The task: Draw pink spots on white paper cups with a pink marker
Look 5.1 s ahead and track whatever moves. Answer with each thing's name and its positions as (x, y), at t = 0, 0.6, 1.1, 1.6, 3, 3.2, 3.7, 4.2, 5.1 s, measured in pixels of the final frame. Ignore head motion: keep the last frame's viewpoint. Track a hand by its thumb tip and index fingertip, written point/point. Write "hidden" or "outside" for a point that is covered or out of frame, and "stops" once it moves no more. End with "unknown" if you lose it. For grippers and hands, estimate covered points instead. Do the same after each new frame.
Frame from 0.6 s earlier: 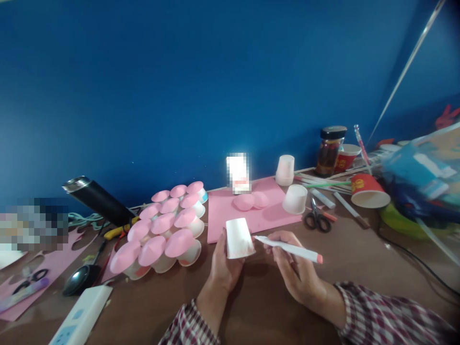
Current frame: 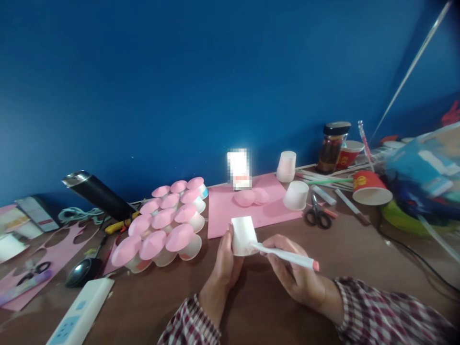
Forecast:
white marker with pink end: (285, 255) (283, 256) (283, 256) (283, 255) (282, 252) (283, 251) (285, 247) (288, 242) (290, 238)
left hand: (231, 222)/(244, 222) (233, 222)/(244, 222) (233, 223)/(245, 228) (233, 222)/(245, 228) (234, 223)/(245, 228) (233, 224)/(246, 230) stops
right hand: (271, 252)/(263, 249) (269, 254)/(261, 253) (268, 253)/(260, 251) (268, 254)/(259, 250) (268, 252)/(260, 249) (269, 249)/(261, 246) (271, 247)/(264, 245) (273, 243)/(268, 240) (277, 237)/(271, 237)

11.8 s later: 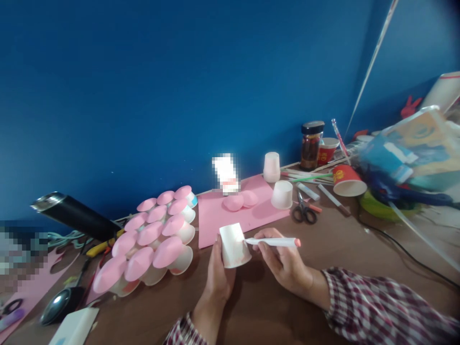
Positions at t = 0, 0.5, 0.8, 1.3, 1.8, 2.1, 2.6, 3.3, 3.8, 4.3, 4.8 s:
white paper cup: (234, 245) (235, 244) (238, 243) (237, 243) (237, 243) (239, 245) (243, 247) stops
left hand: (221, 235)/(231, 232) (220, 232)/(233, 232) (224, 232)/(235, 234) (223, 232)/(237, 235) (224, 233)/(237, 236) (227, 237)/(240, 243) (233, 238)/(244, 236) (233, 238)/(244, 238) (234, 237)/(244, 236) stops

